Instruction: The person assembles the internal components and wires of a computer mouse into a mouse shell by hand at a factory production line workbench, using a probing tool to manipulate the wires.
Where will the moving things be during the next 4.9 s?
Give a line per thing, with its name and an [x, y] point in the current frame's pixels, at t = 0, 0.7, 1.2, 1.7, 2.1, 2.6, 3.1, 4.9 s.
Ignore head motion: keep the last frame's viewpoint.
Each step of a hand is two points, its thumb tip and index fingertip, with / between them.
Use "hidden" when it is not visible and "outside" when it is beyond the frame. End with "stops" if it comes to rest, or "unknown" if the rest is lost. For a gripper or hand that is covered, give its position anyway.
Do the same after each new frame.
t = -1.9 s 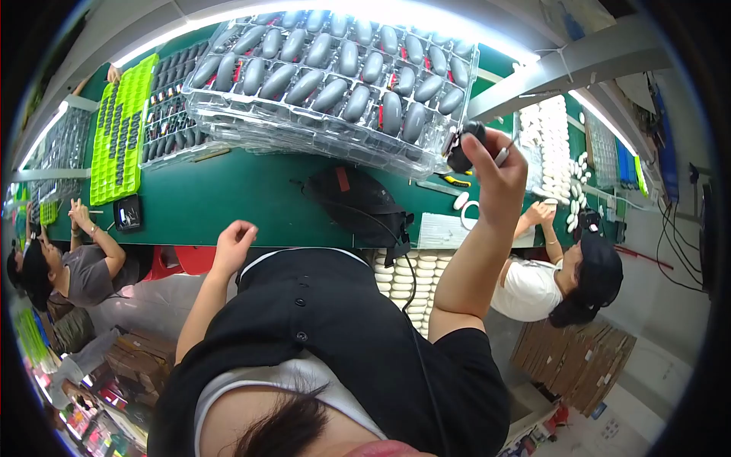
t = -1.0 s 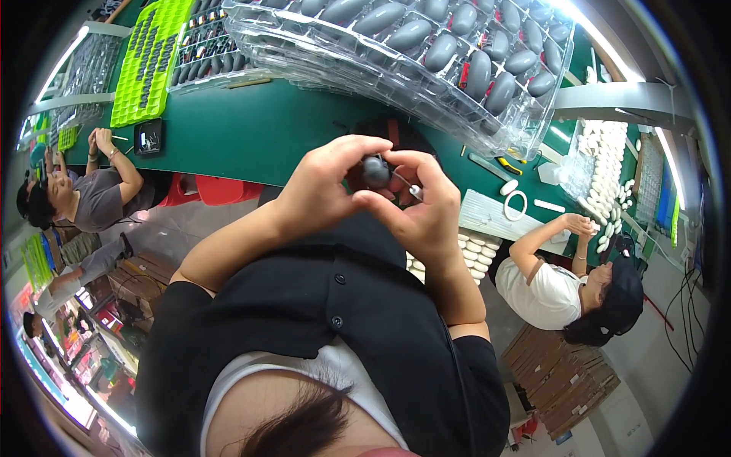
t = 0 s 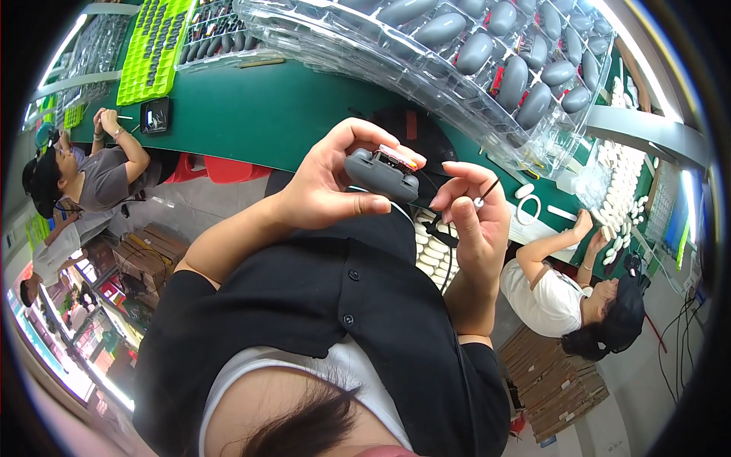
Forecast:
white-handled probing tool: [480, 201] [462, 206] [469, 230] [456, 231] [455, 229] [455, 227] [455, 226] [448, 214]
gray mouse shell with circuit board: [382, 175] [361, 164] [358, 179] [359, 188] [362, 195] [366, 199] [368, 205] [374, 209]
left hand: [387, 214]/[395, 139] [355, 150]/[389, 139] [375, 210]/[389, 152] [377, 220]/[396, 169] [375, 227]/[399, 171] [372, 229]/[402, 174] [372, 231]/[404, 178] [378, 240]/[408, 203]
right hand: [449, 199]/[449, 166] [463, 212]/[440, 203] [493, 266]/[456, 234] [455, 218]/[424, 218] [455, 202]/[423, 224] [445, 200]/[418, 222] [439, 200]/[414, 222] [443, 188]/[426, 219]

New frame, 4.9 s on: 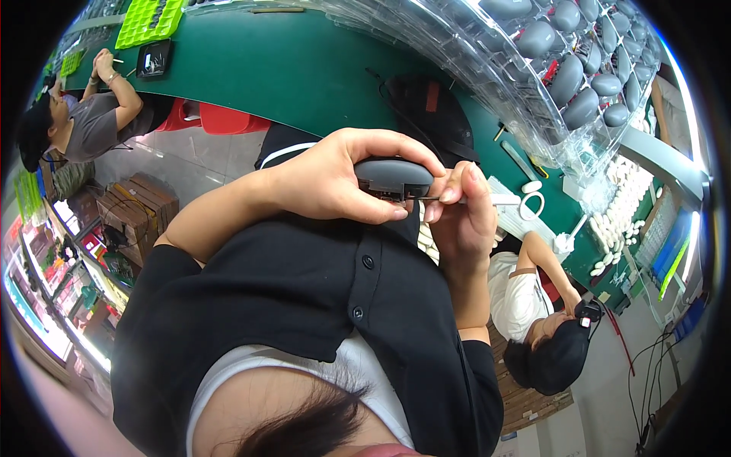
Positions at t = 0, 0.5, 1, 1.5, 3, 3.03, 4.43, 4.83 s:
white-handled probing tool: [474, 200] [474, 195] [492, 204] [524, 259] [574, 253] [571, 251] [522, 243] [516, 239]
gray mouse shell with circuit board: [393, 179] [390, 160] [386, 150] [443, 161] [591, 148] stops
gray mouse shell with circuit board: [580, 109] [580, 109] [580, 109] [580, 109] [538, 147] [527, 144] [453, 158] [442, 166]
left hand: [396, 216]/[436, 180] [404, 200]/[430, 155] [400, 187]/[423, 137] [442, 166]/[455, 144] [556, 145]/[544, 149] [544, 143]/[535, 146] [461, 190]/[481, 150] [441, 213]/[473, 156]
right hand: [473, 170]/[449, 201] [474, 163]/[449, 188] [485, 177]/[463, 184] [476, 203]/[511, 207] [555, 201]/[570, 218] [548, 203]/[564, 218] [552, 238]/[501, 228] [538, 220]/[487, 222]

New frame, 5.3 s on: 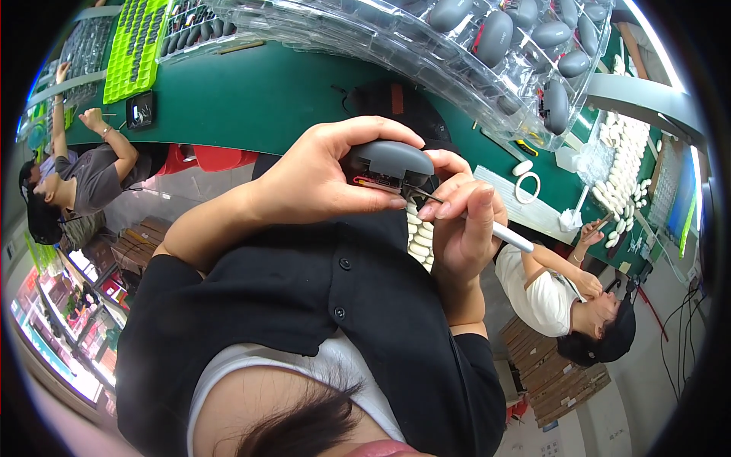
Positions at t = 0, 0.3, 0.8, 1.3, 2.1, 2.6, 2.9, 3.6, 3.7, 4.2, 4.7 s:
white-handled probing tool: [480, 222] [480, 222] [476, 209] [467, 202] [470, 202] [528, 226] [536, 235] [532, 225] [532, 225] [515, 219] [506, 219]
gray mouse shell with circuit board: [390, 165] [390, 165] [391, 164] [386, 156] [380, 155] [442, 106] [537, 75] stops
gray mouse shell with circuit board: [495, 38] [495, 38] [495, 38] [495, 38] [495, 38] [495, 38] [495, 38] [493, 32] [507, 30] [417, 135] [411, 152]
right hand: [491, 191]/[435, 217] [488, 186]/[434, 216] [490, 179]/[443, 212] [488, 172]/[440, 203] [492, 174]/[449, 201] [548, 215]/[515, 219] [551, 223]/[520, 228] [543, 206]/[513, 213] [543, 209]/[514, 214] [533, 201]/[496, 209] [524, 201]/[485, 208]

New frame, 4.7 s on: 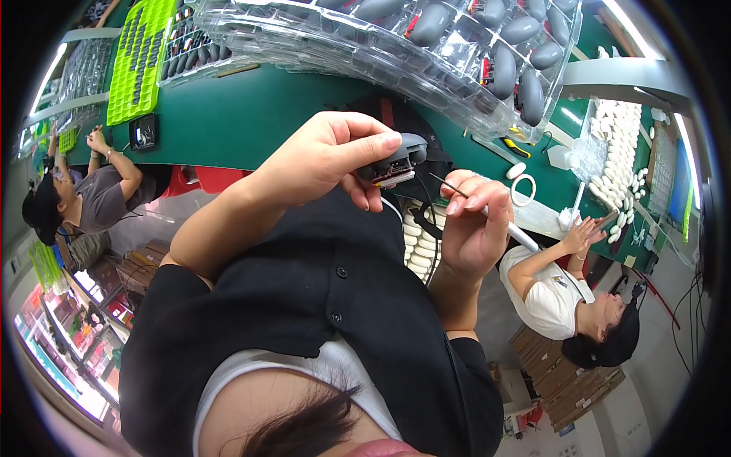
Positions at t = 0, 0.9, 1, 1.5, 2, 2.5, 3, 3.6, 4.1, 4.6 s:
white-handled probing tool: [491, 215] [513, 211] [511, 209] [511, 217] [490, 210] [501, 209] [505, 209] [502, 209] [491, 208] [489, 207]
gray mouse shell with circuit board: [393, 159] [468, 50] stops
gray mouse shell with circuit board: [431, 24] [431, 24] [424, 19] [408, 66] [392, 153] [407, 61] [431, 26] stops
gray mouse shell with circuit board: [380, 7] [380, 7] [380, 7] [380, 7] [380, 7] [380, 7] [385, 0] [396, 101] [395, 154] [401, 154]
left hand: [392, 135]/[405, 149] [464, 39]/[427, 15] [434, 29]/[401, 11] [397, 52]/[400, 55] [389, 132]/[395, 144] [407, 66]/[399, 59] [410, 0]/outside [387, 81]/[394, 86] [392, 132]/[399, 142] [396, 136]/[408, 136]
right hand: [507, 196]/[469, 207] [519, 190]/[495, 198] [514, 187]/[491, 197] [517, 196]/[491, 204] [504, 188]/[466, 193] [512, 188]/[480, 192] [512, 186]/[487, 193] [508, 188]/[481, 195] [509, 189]/[470, 196] [504, 184]/[464, 197]

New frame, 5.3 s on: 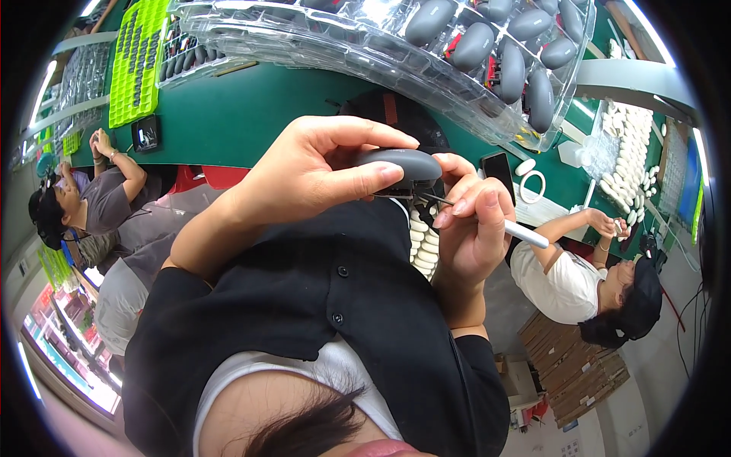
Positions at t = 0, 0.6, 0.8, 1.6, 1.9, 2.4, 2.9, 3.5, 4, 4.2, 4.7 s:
white-handled probing tool: [489, 221] [488, 220] [487, 220] [476, 211] [479, 211] [499, 210] [482, 202] [481, 204] [483, 210] [486, 216] [493, 224]
gray mouse shell with circuit board: [400, 171] [400, 175] [403, 178] [402, 182] [399, 175] [386, 127] outside [375, 1] stops
gray mouse shell with circuit board: outside outside outside outside outside outside outside outside [378, 146] [388, 140] [380, 141]
left hand: [389, 176]/[409, 147] [388, 182]/[409, 151] [388, 188]/[409, 155] [390, 185]/[410, 156] [398, 170]/[405, 154] [374, 125]/[382, 112] [391, 1]/outside outside [369, 128]/[386, 131] [374, 138]/[393, 128] [354, 103]/[398, 113]
right hand: [495, 191]/[455, 212] [489, 190]/[452, 214] [490, 191]/[456, 219] [482, 182]/[456, 217] [486, 182]/[455, 212] [511, 188]/[484, 211] [507, 188]/[481, 209] [505, 189]/[479, 208] [498, 189]/[459, 202] [500, 194]/[460, 208] [520, 217]/[465, 224]

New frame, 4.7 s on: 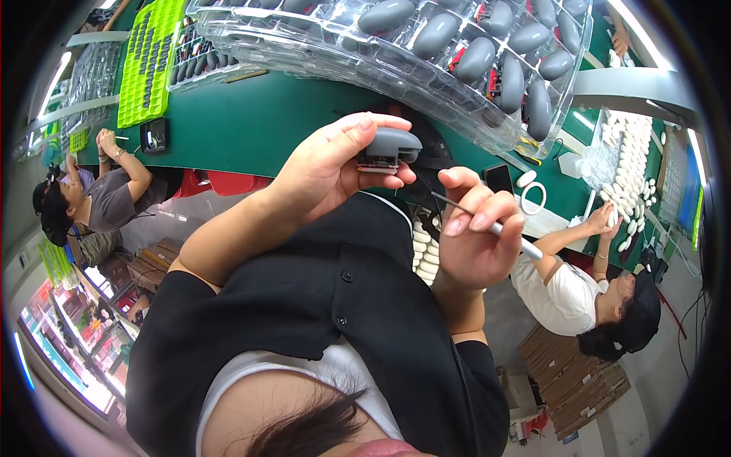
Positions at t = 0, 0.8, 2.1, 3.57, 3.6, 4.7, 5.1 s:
white-handled probing tool: [493, 226] [478, 211] [471, 221] [469, 209] [469, 209] [472, 223] [471, 225]
gray mouse shell with circuit board: [387, 149] [387, 156] [384, 176] [393, 178] [393, 178] [385, 175] [383, 176]
left hand: [364, 111]/[404, 123] [377, 129]/[403, 129] [393, 213]/[406, 152] [399, 213]/[417, 153] [400, 213]/[417, 154] [398, 212]/[407, 156] [397, 212]/[406, 156]
right hand: [519, 220]/[466, 226] [513, 198]/[456, 203] [488, 196]/[439, 215] [483, 177]/[449, 222] [482, 177]/[449, 222] [494, 204]/[442, 227] [491, 205]/[440, 227]

